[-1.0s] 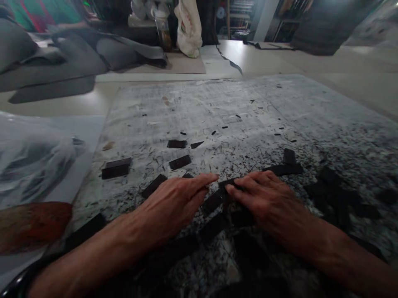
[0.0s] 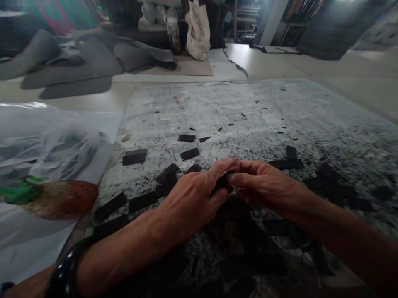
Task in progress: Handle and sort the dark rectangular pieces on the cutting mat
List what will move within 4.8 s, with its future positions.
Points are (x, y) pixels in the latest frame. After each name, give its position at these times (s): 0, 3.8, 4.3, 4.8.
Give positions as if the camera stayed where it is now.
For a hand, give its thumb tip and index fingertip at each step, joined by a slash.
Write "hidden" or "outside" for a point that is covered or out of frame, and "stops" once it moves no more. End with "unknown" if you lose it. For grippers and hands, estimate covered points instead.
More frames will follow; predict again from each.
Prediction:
dark rectangular piece: (223, 180) (218, 187) stops
left hand: (226, 189)/(235, 164) (184, 223)/(215, 198) (186, 224)/(214, 207) (180, 231)/(212, 208)
right hand: (227, 180)/(228, 182) (245, 191)/(228, 187) (248, 193)/(225, 185) (248, 193)/(225, 187)

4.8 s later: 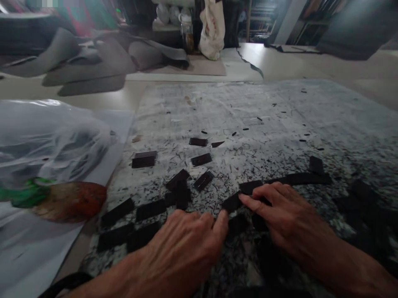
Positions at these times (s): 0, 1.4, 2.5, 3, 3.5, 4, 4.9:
dark rectangular piece: hidden (210, 209) (200, 182) (200, 182) (200, 182) (200, 181) (213, 184)
left hand: (190, 247)/(227, 224) (203, 214)/(210, 182) (169, 210)/(199, 194) (172, 213)/(201, 198) (170, 209)/(197, 194) (170, 207)/(196, 195) (174, 205)/(195, 196)
right hand: (268, 210)/(240, 200) (214, 211)/(221, 215) (209, 178)/(211, 182) (210, 175)/(212, 181) (210, 175)/(213, 181) (210, 174)/(215, 179) (218, 183)/(225, 186)

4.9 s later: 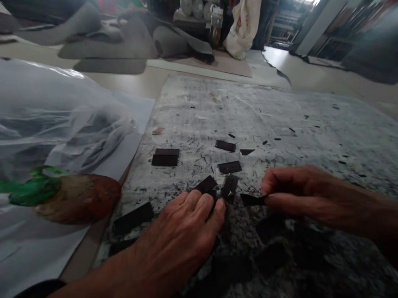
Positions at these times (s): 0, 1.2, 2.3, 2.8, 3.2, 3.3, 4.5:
dark rectangular piece: (252, 200) (230, 188) stops
left hand: (205, 219)/(224, 208) (202, 220)/(228, 210) (205, 220)/(226, 210) (201, 225)/(229, 211) (203, 218)/(224, 214) (197, 222)/(226, 218) (195, 193)/(214, 195)
right hand: (263, 202)/(270, 206) (239, 183)/(242, 188) (249, 176)/(238, 174) (249, 199)/(225, 186) (253, 208)/(224, 193) (255, 210)/(222, 196) (248, 163)/(250, 168)

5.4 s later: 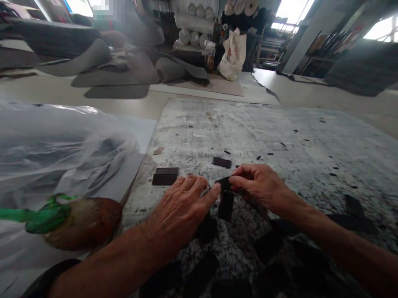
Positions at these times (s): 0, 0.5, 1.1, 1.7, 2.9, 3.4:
left hand: (201, 200)/(219, 188) (201, 198)/(221, 190) (201, 198)/(221, 193) (206, 200)/(221, 193) (211, 202)/(222, 193) (211, 204)/(218, 196)
right hand: (231, 181)/(229, 184) (233, 180)/(232, 183) (239, 183)/(232, 179) (243, 177)/(236, 176) (232, 218)/(223, 189) (234, 216)/(233, 187)

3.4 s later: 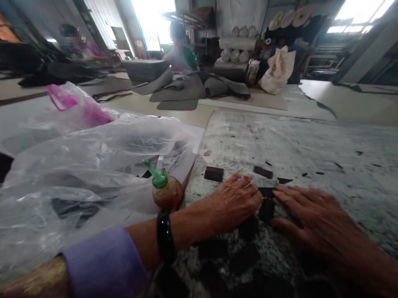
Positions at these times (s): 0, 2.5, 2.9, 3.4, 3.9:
dark rectangular piece: (267, 192) (274, 198) (274, 198) hidden hidden

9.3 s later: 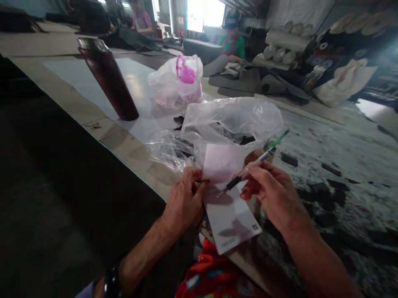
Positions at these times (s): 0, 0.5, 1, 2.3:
white paper notepad: (226, 195) (226, 194) (225, 191) (223, 187)
clear pen with black grip: (245, 173) (278, 198) (270, 204) (254, 209)
right hand: (243, 167)/(243, 174) (266, 193)/(266, 202) (243, 195)/(246, 198) (231, 196)/(232, 197)

